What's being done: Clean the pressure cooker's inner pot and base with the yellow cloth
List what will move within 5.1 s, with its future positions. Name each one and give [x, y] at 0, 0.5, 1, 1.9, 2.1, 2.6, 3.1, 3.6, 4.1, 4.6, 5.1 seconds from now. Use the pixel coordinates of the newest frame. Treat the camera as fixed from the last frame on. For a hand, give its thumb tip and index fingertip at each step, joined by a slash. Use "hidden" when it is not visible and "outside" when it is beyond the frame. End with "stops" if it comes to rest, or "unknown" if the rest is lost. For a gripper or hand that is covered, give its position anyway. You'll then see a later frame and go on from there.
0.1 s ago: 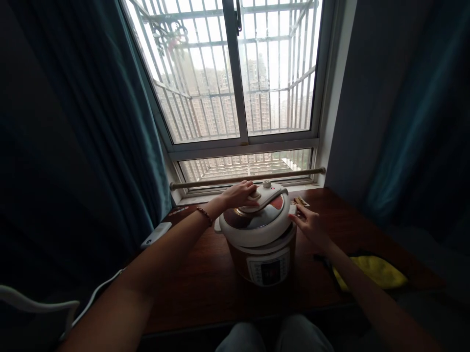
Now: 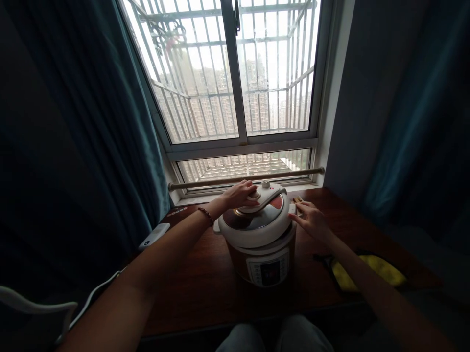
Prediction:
left hand: [259, 205]/[258, 193] [269, 196]/[259, 188] [272, 201]/[260, 190] [270, 200]/[264, 194] [270, 200]/[263, 194] [272, 198]/[263, 191] [273, 194]/[259, 192] [234, 188]/[233, 188] [222, 209]/[224, 213] stops
right hand: [291, 214]/[291, 206] [294, 200]/[289, 194] [293, 203]/[287, 198] [298, 200]/[293, 195] [297, 195]/[293, 194] [300, 197]/[292, 197] [301, 198]/[295, 197] [301, 199]/[295, 197] [297, 198]/[292, 197] [291, 202]/[289, 197] [290, 198]/[287, 197]

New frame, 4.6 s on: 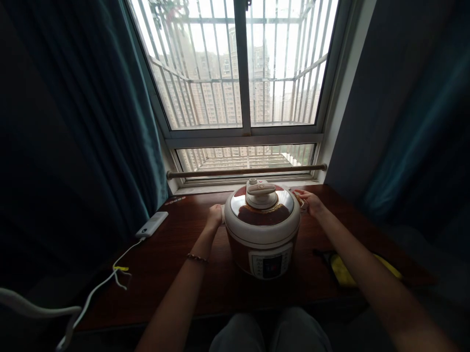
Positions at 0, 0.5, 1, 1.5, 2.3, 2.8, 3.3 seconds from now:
pressure cooker lid with white rim and handle: [262, 211] [262, 211] [261, 211] [261, 211] [262, 208] [276, 193] [279, 190]
red and white pressure cooker base: [264, 254] [264, 254] [262, 254] [262, 254] [264, 247] [278, 226] [280, 221]
left hand: [224, 202]/[223, 203] [224, 201]/[223, 203] [224, 201]/[224, 203] [224, 200]/[225, 206] [222, 203]/[227, 204] [241, 202]/[239, 198] [243, 191]/[245, 189]
right hand: [296, 197]/[293, 192] [295, 193]/[291, 192] [335, 249]/[338, 240] [332, 254]/[337, 247] [294, 187]/[295, 196] unknown

